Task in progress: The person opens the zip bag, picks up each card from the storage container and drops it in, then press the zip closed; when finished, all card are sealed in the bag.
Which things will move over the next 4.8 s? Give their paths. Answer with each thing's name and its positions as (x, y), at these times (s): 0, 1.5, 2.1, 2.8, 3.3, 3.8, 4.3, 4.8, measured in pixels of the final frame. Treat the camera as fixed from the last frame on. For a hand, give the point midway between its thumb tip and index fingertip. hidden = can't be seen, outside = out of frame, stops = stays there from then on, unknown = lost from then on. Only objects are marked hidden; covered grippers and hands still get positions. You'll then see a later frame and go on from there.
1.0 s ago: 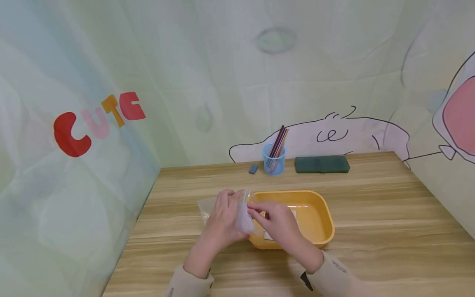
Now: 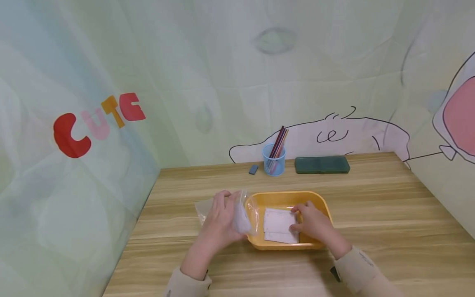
plain white card: (281, 221) (279, 220) (275, 205) (267, 204) (259, 211) (253, 214) (246, 218) (243, 219)
right hand: (281, 219) (281, 208) (281, 191) (277, 191) (263, 195) (251, 200) (242, 206) (242, 211)

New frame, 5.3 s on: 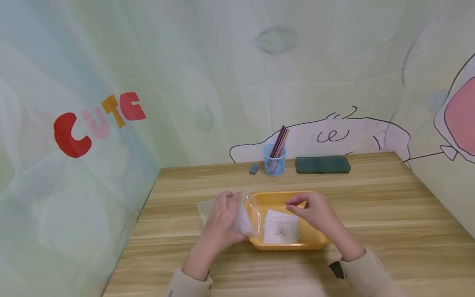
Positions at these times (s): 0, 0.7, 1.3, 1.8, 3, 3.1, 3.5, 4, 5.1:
white butterfly card: (281, 233) (281, 233) (282, 232) (278, 231) (277, 205) (275, 207) (267, 210) (261, 212) (252, 221)
right hand: (277, 206) (283, 230) (285, 230) (284, 222) (284, 190) (280, 193) (272, 195) (262, 200) (244, 211)

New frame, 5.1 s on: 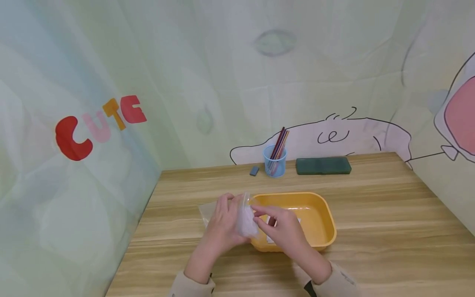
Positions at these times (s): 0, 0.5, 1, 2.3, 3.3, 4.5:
white butterfly card: (279, 227) (279, 227) (279, 227) (280, 226) (282, 219) (271, 212)
right hand: (244, 212) (242, 213) (277, 207) (283, 218) (287, 211) (277, 198)

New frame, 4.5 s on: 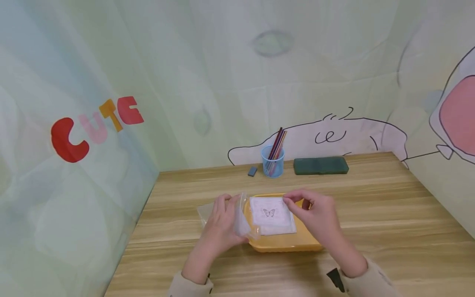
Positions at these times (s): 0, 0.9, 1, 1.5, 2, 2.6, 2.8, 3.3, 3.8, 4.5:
white butterfly card: (270, 213) (256, 218) (253, 219) (249, 222) (245, 223) hidden hidden hidden hidden hidden
right hand: (275, 199) (256, 200) (253, 201) (245, 208) (244, 210) (277, 216) (277, 221) (280, 229) (279, 225) (276, 212)

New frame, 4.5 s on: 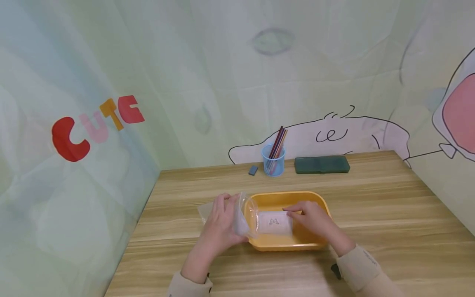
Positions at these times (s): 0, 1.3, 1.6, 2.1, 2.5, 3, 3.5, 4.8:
white butterfly card: (275, 222) (283, 198) (276, 208) (266, 214) (260, 217) (256, 222) (249, 223) hidden
right hand: (276, 211) (284, 186) (277, 193) (263, 197) (255, 201) (247, 205) (242, 212) (279, 230)

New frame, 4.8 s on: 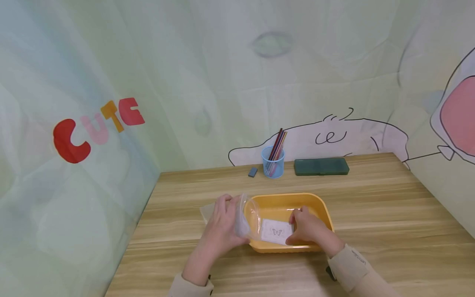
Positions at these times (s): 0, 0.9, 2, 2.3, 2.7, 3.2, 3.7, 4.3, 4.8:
clear plastic zip bag: (232, 218) (233, 217) (233, 217) (233, 217) (234, 217) (234, 217) (235, 214) (262, 208) (277, 220)
white butterfly card: (277, 232) (278, 230) (273, 208) (266, 211) (256, 217) (249, 222) hidden hidden hidden
left hand: (237, 217) (237, 217) (238, 216) (238, 216) (239, 217) (240, 217) (238, 212) (254, 201) (257, 196)
right hand: (279, 231) (274, 214) (279, 191) (269, 195) (256, 202) (244, 211) (255, 202) (256, 204) (268, 201)

